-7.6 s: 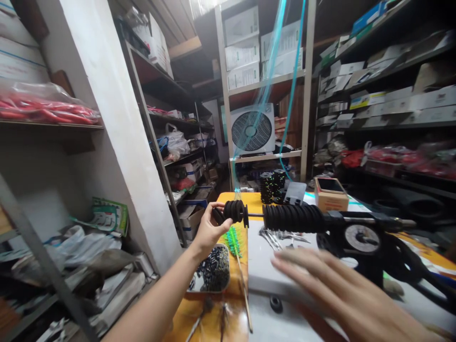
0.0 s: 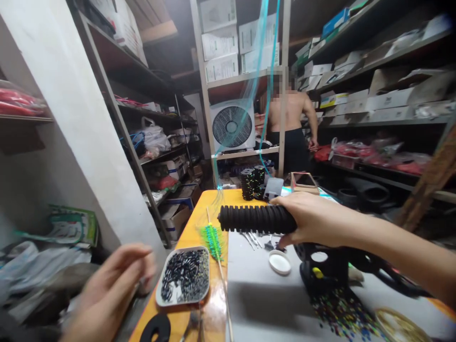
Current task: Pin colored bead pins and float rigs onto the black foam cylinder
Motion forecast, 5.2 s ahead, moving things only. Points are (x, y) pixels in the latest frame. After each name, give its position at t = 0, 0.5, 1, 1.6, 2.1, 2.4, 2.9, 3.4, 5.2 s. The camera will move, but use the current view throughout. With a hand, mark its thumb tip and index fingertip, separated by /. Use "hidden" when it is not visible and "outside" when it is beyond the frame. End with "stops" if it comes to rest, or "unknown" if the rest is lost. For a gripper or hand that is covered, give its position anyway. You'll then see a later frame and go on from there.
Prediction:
blue bead pin: hidden hidden hidden hidden hidden hidden hidden (291, 205) (292, 215)
right hand: (281, 243)/(275, 213) (280, 239)/(274, 215) (279, 235)/(272, 215) (287, 236)/(269, 213) (315, 256)/(293, 228) outside (385, 332)/(369, 324) (304, 208)/(301, 208) unknown

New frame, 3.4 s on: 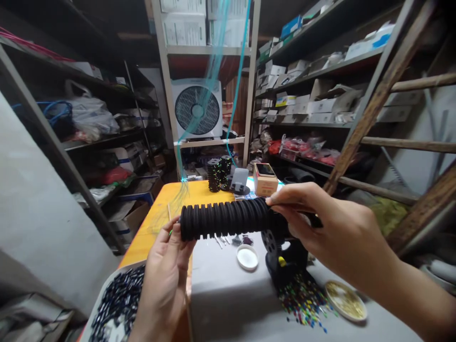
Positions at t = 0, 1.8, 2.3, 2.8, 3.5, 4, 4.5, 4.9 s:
blue bead pin: (267, 199) (267, 210) stops
blue bead pin: hidden hidden hidden (282, 216) (258, 204) (255, 209) (261, 212) (261, 212)

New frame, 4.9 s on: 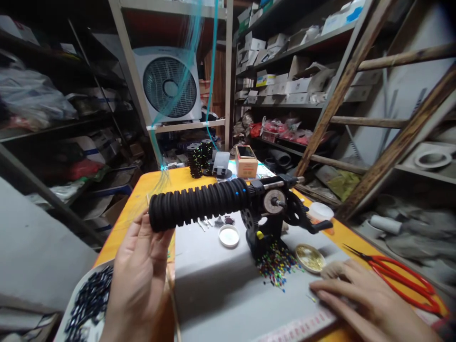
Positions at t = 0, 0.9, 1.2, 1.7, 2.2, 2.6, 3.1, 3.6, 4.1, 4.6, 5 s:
yellow bead pin: hidden (291, 242) (231, 186) (226, 191) (228, 193) stops
blue bead pin: hidden hidden hidden hidden hidden hidden (244, 206) (221, 189) (219, 194) (223, 197) (223, 197)
left hand: (146, 214)/(151, 202) (150, 217)/(152, 206) (151, 214)/(152, 206) (150, 215)/(152, 205) (151, 214)/(151, 208) (148, 212)/(152, 207) (152, 217)/(150, 213) stops
right hand: (318, 296)/(310, 286) (296, 249)/(289, 243) (247, 195)/(235, 198) (239, 201)/(226, 205) (251, 216)/(229, 207) (283, 281)/(286, 294) (256, 211)/(250, 211) (229, 193)/(225, 198) (229, 203)/(219, 207) (271, 286)/(262, 285) (261, 274)/(259, 283)

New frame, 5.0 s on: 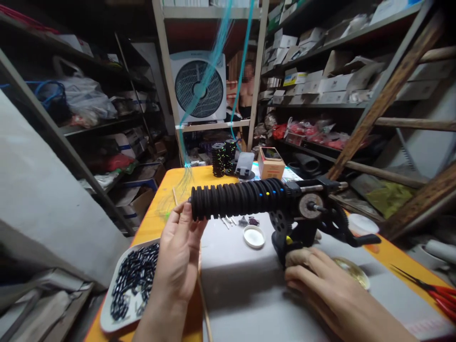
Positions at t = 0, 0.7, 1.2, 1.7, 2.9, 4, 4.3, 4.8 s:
red bead pin: hidden hidden hidden hidden hidden (280, 245) (246, 190) (243, 190)
right hand: (294, 278)/(290, 287) (301, 286)/(294, 294) (267, 191)/(263, 192) (258, 190)/(255, 192) (280, 226)/(267, 216) (300, 250)/(283, 249) (255, 190)/(252, 193) (251, 191)/(246, 193)

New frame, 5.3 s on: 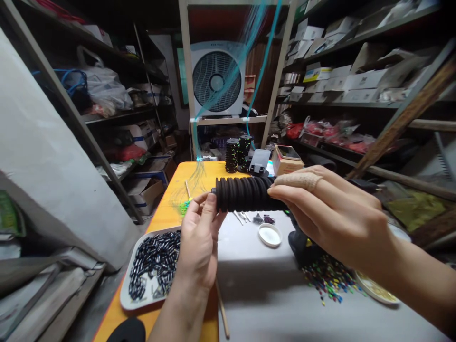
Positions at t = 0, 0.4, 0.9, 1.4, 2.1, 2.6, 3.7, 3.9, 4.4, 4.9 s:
green bead pin: hidden hidden hidden hidden hidden hidden (277, 190) (260, 182) (257, 185) (259, 190)
right hand: (285, 198)/(272, 193) (314, 234)/(291, 228) (326, 295)/(322, 306) (275, 183)/(271, 185) (274, 184)/(268, 185) (289, 211)/(279, 203) (289, 193)/(285, 192) (268, 181)/(265, 185) (264, 185)/(262, 188) (276, 202)/(267, 194)

